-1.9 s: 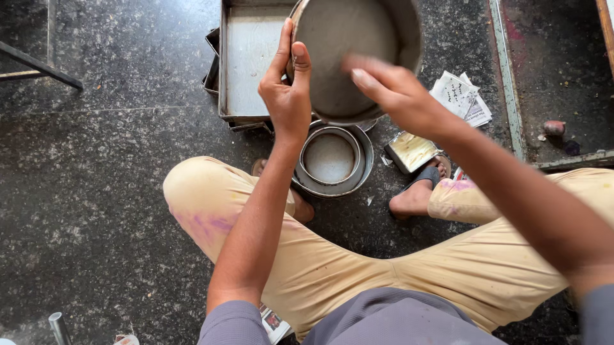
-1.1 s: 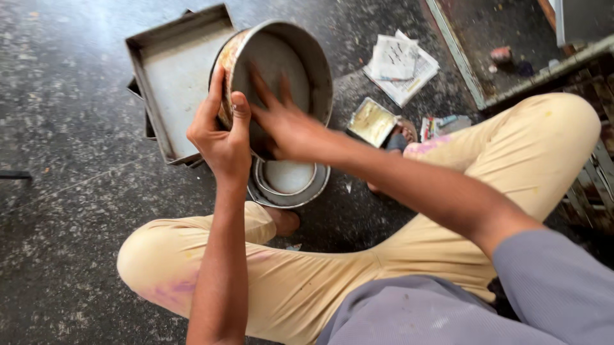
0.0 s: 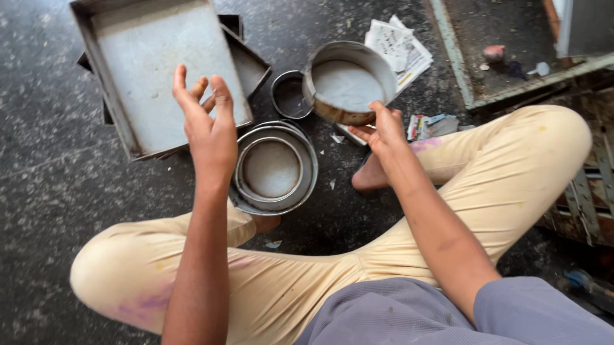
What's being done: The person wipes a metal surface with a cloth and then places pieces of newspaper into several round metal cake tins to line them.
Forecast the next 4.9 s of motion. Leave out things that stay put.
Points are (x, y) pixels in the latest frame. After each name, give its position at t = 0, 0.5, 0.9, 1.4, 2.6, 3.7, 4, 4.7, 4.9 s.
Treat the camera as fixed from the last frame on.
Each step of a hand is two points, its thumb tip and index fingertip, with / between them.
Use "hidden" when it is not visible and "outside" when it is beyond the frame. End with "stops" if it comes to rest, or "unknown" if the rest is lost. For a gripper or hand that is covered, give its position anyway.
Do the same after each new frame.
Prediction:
round metal cake tin: (349, 82) (331, 89) (308, 83) (309, 93) stops
small square tin of grease: (355, 131) (355, 131) (355, 131) (355, 131) (384, 104) (448, 105) stops
left hand: (220, 80)/(179, 64) (245, 68)/(189, 42) (248, 68)/(199, 41) (270, 90)/(221, 54) (274, 97)/(224, 59) (284, 124)/(247, 80) (271, 168)/(246, 125) (285, 138)/(274, 104) (281, 130)/(272, 101)
right hand: (372, 104)/(375, 104) (345, 116)/(362, 113) (325, 119)/(336, 114) (330, 142)/(327, 146) (388, 126)/(389, 133) (380, 90)/(382, 90) (382, 75)/(379, 70) (469, 69)/(465, 72) (418, 125)/(415, 129)

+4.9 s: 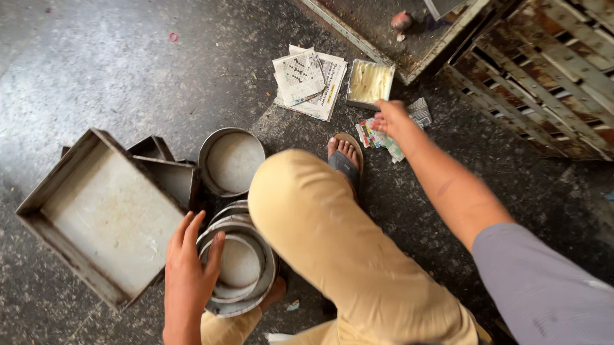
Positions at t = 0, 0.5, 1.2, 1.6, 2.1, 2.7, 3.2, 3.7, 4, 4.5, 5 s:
small square tin of grease: (370, 83) (368, 82) outside outside hidden hidden hidden hidden hidden hidden hidden
left hand: (221, 233)/(200, 212) (223, 218)/(205, 200) (232, 219)/(213, 199) (246, 207)/(228, 193) (223, 196)/(203, 183) unknown
right hand: (375, 103)/(377, 106) (382, 106)/(386, 110) outside outside unknown

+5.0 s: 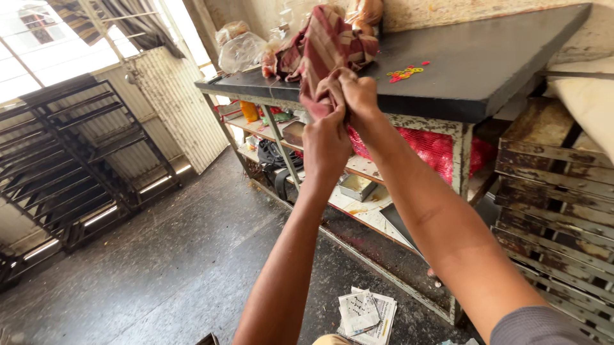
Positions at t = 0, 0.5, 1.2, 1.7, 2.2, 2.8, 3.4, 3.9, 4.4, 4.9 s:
red striped cloth: (321, 56) (321, 62) (313, 42) (323, 67) (321, 69) (349, 71) (318, 59) (328, 78) (333, 106) hidden
left hand: (339, 120)/(344, 102) (314, 120)/(323, 109) (309, 95)/(329, 86) (278, 49)/(264, 38) (376, 84)/(365, 57) (310, 69)/(309, 57) (340, 79)/(322, 64) (319, 106)/(335, 95) (333, 126)/(335, 138) (232, 320)/(236, 308)
right hand: (341, 72)/(333, 78) (335, 84)/(327, 82) (332, 47)/(327, 50) (326, 95)/(315, 87) (370, 50)/(352, 52) (374, 69)/(361, 54) (386, 69)/(322, 71) (395, 84)/(364, 54) (367, 261)/(350, 208) (430, 298)/(423, 294)

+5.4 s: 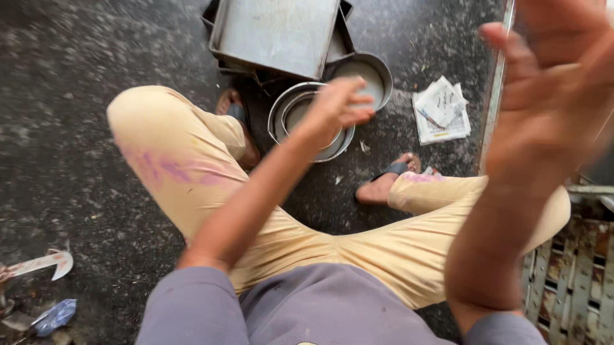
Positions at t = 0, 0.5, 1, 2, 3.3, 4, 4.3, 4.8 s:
newspaper piece with crossword: (440, 102) (440, 102) (440, 102) (423, 86) outside outside (392, 72) (378, 31)
stack of newspaper pieces: (443, 125) (443, 125) (443, 125) (443, 125) (420, 109) (534, 49) (583, 101) (473, 66)
left hand: (355, 79)/(362, 83) (427, 51)/(434, 41) (398, 23)/(401, 22) (357, 55)/(354, 49) (329, 24)/(319, 19) (306, 28)/(296, 25) (394, 82)/(387, 77) (368, 36)/(369, 12)
right hand: (480, 93)/(451, 82) (402, 81)/(376, 92) (381, 117)/(385, 121) (420, 100)/(433, 102) (409, 119)/(417, 125) (537, 41)/(564, 47) (535, 110)/(560, 99) (478, 103)/(474, 94)

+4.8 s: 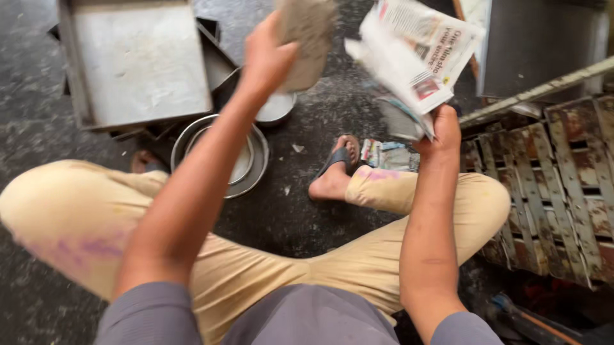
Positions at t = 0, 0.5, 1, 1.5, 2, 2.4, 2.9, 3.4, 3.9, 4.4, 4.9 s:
stack of newspaper pieces: (414, 59) (203, 81) (162, 55) (166, 52) outside outside outside outside outside outside outside
newspaper piece with headline and blue box: hidden (209, 76) (195, 29) (210, 22) (287, 32) (264, 67) (256, 68) (265, 80) (266, 77) (262, 68) (281, 66)
left hand: (295, 43)/(291, 14) (144, 68)/(176, 65) (142, 58)/(143, 43) (148, 49)/(152, 39) outside outside outside outside outside outside outside
right hand: (425, 97)/(419, 87) (252, 82)/(269, 64) (236, 29)/(237, 34) (255, 34)/(258, 41) (307, 47)/(303, 50) (282, 76)/(290, 74) (255, 74)/(266, 66) (292, 74)/(297, 71) (267, 82)/(286, 65) (288, 71)/(294, 50) (262, 88)/(268, 66)

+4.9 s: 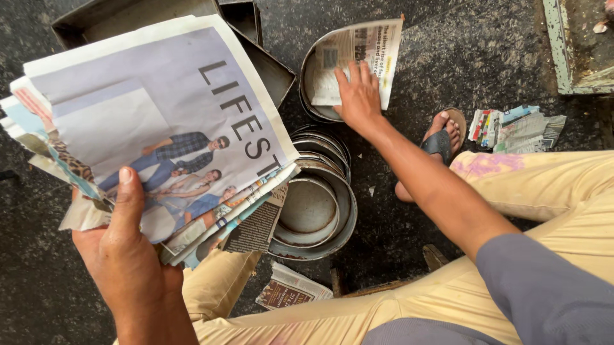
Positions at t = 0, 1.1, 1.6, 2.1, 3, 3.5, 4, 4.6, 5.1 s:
round metal cake tin: (338, 79) (338, 79) (385, 70) (415, 71) stops
stack of newspaper pieces: (158, 137) (161, 136) (173, 131) (193, 125) (205, 124) (204, 129) (212, 118) (242, 127) (239, 133)
newspaper piece with headline and blue box: (357, 63) (351, 73) (385, 72) (404, 71) (407, 79) (422, 68) (417, 69) (411, 73) (420, 72)
left hand: (132, 176)/(115, 152) (132, 171)/(119, 149) (140, 159)/(125, 136) (160, 156)/(146, 127) (179, 151)/(168, 128) (178, 158)/(161, 133) (188, 146)/(171, 122) (210, 153)/(207, 135) (210, 156)/(205, 137)
right hand: (339, 103)/(340, 72) (323, 104)/(331, 63) (427, 66)/(427, 54) (401, 79)/(428, 46) (382, 97)/(393, 57) (392, 95)/(381, 72) (396, 88)/(412, 97) (397, 66)/(407, 97) (384, 80)/(378, 66)

